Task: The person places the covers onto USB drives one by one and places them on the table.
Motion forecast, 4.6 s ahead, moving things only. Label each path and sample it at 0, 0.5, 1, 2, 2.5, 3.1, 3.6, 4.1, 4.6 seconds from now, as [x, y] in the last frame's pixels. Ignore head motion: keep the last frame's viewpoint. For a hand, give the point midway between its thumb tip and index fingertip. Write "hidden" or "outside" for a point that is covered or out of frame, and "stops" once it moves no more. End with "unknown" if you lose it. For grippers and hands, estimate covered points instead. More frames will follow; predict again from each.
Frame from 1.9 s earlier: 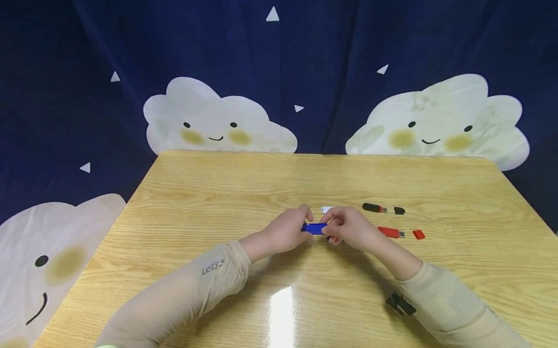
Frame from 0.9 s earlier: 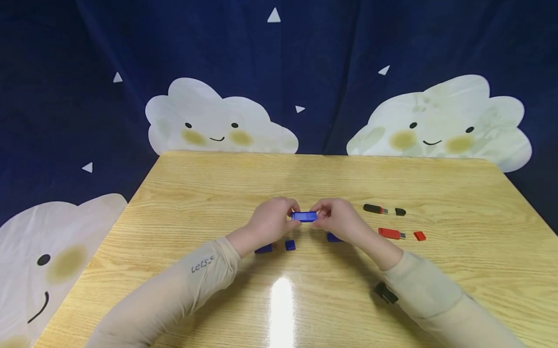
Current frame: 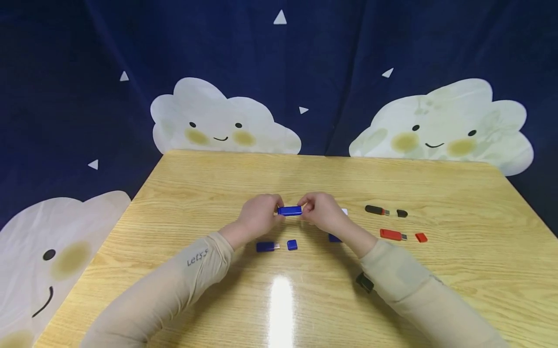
blue USB drive with cap: [289, 211] [285, 211] [282, 213] [280, 214] stops
left hand: [285, 213] [281, 212] [277, 215] [275, 217] [275, 216] [275, 216] [268, 242] [266, 248] [266, 247]
right hand: [303, 211] [298, 212] [294, 214] [292, 216] [292, 215] [290, 214] [289, 213] [296, 217] [296, 243]

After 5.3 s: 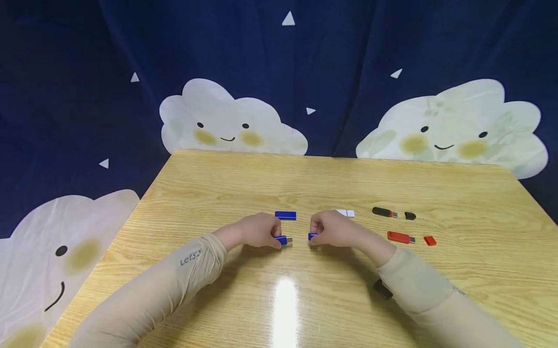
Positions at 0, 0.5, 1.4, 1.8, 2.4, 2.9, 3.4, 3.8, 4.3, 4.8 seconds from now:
blue USB drive: [280, 240] [303, 227] [310, 230] [311, 230] [311, 229] [313, 230] [315, 230] stops
blue USB cap: [312, 237] [331, 232] [336, 230] [333, 229] [330, 228] [327, 230] stops
left hand: [280, 243] [305, 233] [313, 233] [313, 232] [314, 231] [315, 232] [319, 232] stops
right hand: [316, 239] [335, 233] [337, 232] [335, 229] [333, 228] [329, 230] [330, 232] [330, 235] stops

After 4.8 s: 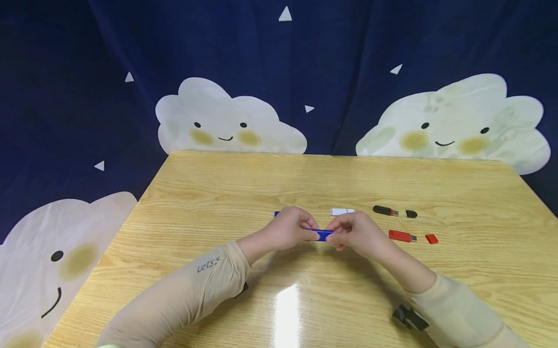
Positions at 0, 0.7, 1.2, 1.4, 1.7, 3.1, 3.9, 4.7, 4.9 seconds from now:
blue USB drive: [315, 235] [316, 234] [314, 234] [312, 238] [307, 241] [290, 238] [284, 237] stops
blue USB cap: [328, 235] [329, 234] [327, 235] [325, 238] [320, 241] [300, 238] [296, 237] stops
left hand: [321, 236] [321, 237] [318, 240] [316, 242] [310, 245] [286, 240] stops
right hand: [328, 236] [329, 236] [328, 235] [326, 241] [323, 245] [301, 239] stops

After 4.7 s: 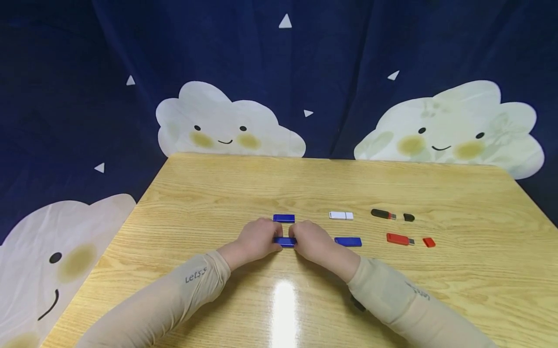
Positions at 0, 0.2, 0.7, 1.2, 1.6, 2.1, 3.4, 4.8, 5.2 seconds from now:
blue USB drive: [282, 242] [282, 242] [283, 243] [285, 244] [295, 249] stops
black USB cap: [409, 217] [409, 217] [409, 217] [409, 217] [409, 217] [409, 217] [432, 222] [430, 228] [421, 227]
left hand: [283, 245] [283, 245] [282, 246] [283, 243] [293, 231] [302, 231] [380, 210] [386, 216] [386, 221]
right hand: [298, 244] [298, 243] [298, 245] [297, 245] [332, 235] [407, 210] [433, 226] [430, 232] [421, 231]

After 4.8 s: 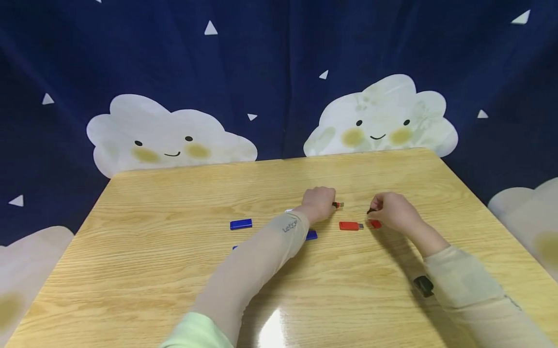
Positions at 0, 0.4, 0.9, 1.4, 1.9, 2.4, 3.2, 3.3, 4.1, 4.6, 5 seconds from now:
black USB drive with red band: [334, 204] [331, 207] [320, 213] [305, 219] [297, 225] [297, 226] stops
black USB cap: [371, 211] [363, 211] [346, 215] [336, 219] [323, 222] [314, 223] [311, 225] [311, 225] [308, 227] stops
left hand: [335, 206] [334, 210] [324, 216] [308, 222] [301, 227] [300, 227] stops
right hand: [372, 215] [364, 215] [345, 217] [336, 221] [326, 221] [317, 222] [313, 225] [313, 225] [311, 228] stops

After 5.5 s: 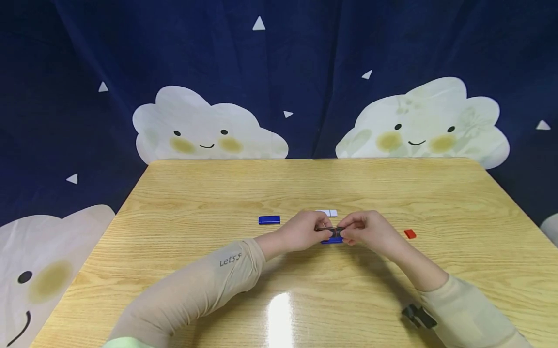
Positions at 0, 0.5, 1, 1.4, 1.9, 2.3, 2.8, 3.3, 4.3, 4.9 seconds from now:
black USB drive with red band: [330, 232] [333, 226] [348, 215] [364, 208] [375, 210] [377, 211] [377, 213] [377, 213] hidden [380, 210]
black USB cap: [341, 231] [347, 226] [363, 213] [378, 208] [386, 209] stops
left hand: [333, 234] [333, 230] [346, 218] [359, 212] [368, 210] [369, 213] [369, 214] [368, 214] [383, 229] [381, 230]
right hand: [342, 231] [347, 225] [361, 215] [376, 209] [387, 210] [390, 211] [389, 213] [388, 215] [395, 208] [410, 217]

